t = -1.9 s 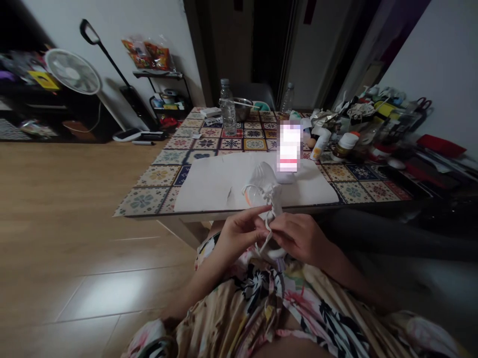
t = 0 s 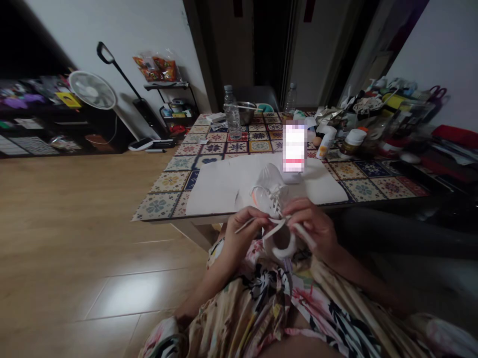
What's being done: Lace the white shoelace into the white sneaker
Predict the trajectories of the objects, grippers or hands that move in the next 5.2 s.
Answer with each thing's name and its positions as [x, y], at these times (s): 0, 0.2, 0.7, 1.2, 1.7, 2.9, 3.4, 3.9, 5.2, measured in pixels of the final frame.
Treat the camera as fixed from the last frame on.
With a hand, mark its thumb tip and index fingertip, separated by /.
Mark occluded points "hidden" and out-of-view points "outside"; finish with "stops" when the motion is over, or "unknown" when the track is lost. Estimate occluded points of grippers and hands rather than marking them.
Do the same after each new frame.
white shoelace: [278, 223] [277, 211] [278, 220] [278, 220] stops
left hand: [270, 219]/[263, 223] [240, 199]/[235, 208] [257, 215]/[252, 217] [261, 230]/[258, 234] [256, 233]/[253, 237] [264, 228]/[259, 229] [268, 225]/[267, 229] [275, 224]/[275, 225] [278, 221]/[277, 219]
right hand: [294, 225]/[290, 228] [323, 194]/[320, 203] [301, 211]/[307, 222] [303, 223]/[302, 227] [306, 217]/[301, 219] [290, 228]/[292, 229] [295, 215]/[291, 222] [281, 216]/[278, 219] [275, 220]/[279, 222]

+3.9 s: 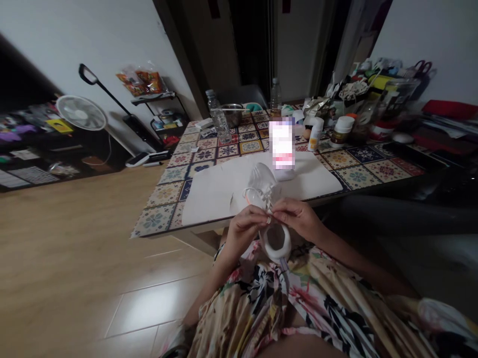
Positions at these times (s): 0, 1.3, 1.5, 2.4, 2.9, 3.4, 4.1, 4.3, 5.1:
white shoelace: [270, 214] [272, 215] [271, 216] [267, 212] [268, 218] [275, 226] [272, 218] [272, 218] [271, 225]
left hand: [269, 224]/[269, 225] [271, 220]/[271, 219] [271, 220]/[270, 218] [265, 204]/[262, 195] [265, 217]/[261, 214] [274, 226]/[273, 228] [220, 250]/[223, 254] [260, 235]/[261, 225] [275, 232]/[274, 233]
right hand: [273, 215]/[271, 218] [269, 220]/[273, 221] [271, 225]/[272, 222] [269, 239]/[276, 239] [270, 224]/[274, 223] [284, 226]/[283, 230] [335, 192]/[325, 196] [296, 207]/[293, 209] [278, 228]/[274, 232]

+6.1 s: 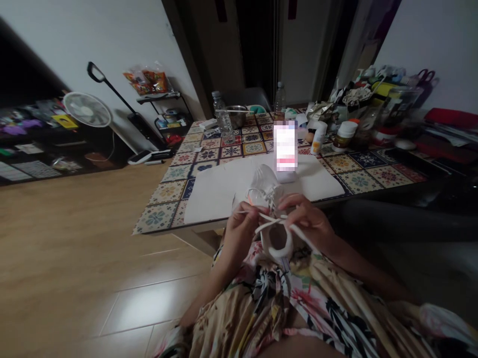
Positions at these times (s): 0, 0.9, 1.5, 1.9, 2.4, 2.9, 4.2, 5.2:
left hand: [259, 210]/[253, 219] [261, 229]/[261, 230] [260, 228]/[259, 229] [264, 240]/[263, 241] [267, 229]/[269, 234] [274, 218]/[274, 221] [275, 220]/[273, 219] [262, 203]/[261, 210]
right hand: [292, 225]/[289, 229] [285, 219]/[290, 223] [299, 226]/[298, 224] [293, 215]/[291, 218] [278, 215]/[276, 218] [277, 217]/[276, 215] [278, 217]/[273, 219] [278, 242]/[283, 243]

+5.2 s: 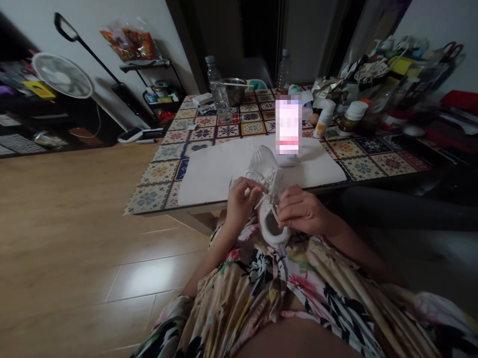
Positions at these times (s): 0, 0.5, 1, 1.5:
white shoelace: [270, 202] [270, 203] [269, 220] [277, 231]
left hand: [259, 187]/[259, 194] [256, 193]/[257, 194] [270, 212]/[269, 207] [270, 215]/[271, 212]
right hand: [275, 227]/[280, 228] [276, 209]/[281, 207] [282, 233]/[275, 244] [280, 207]/[277, 212]

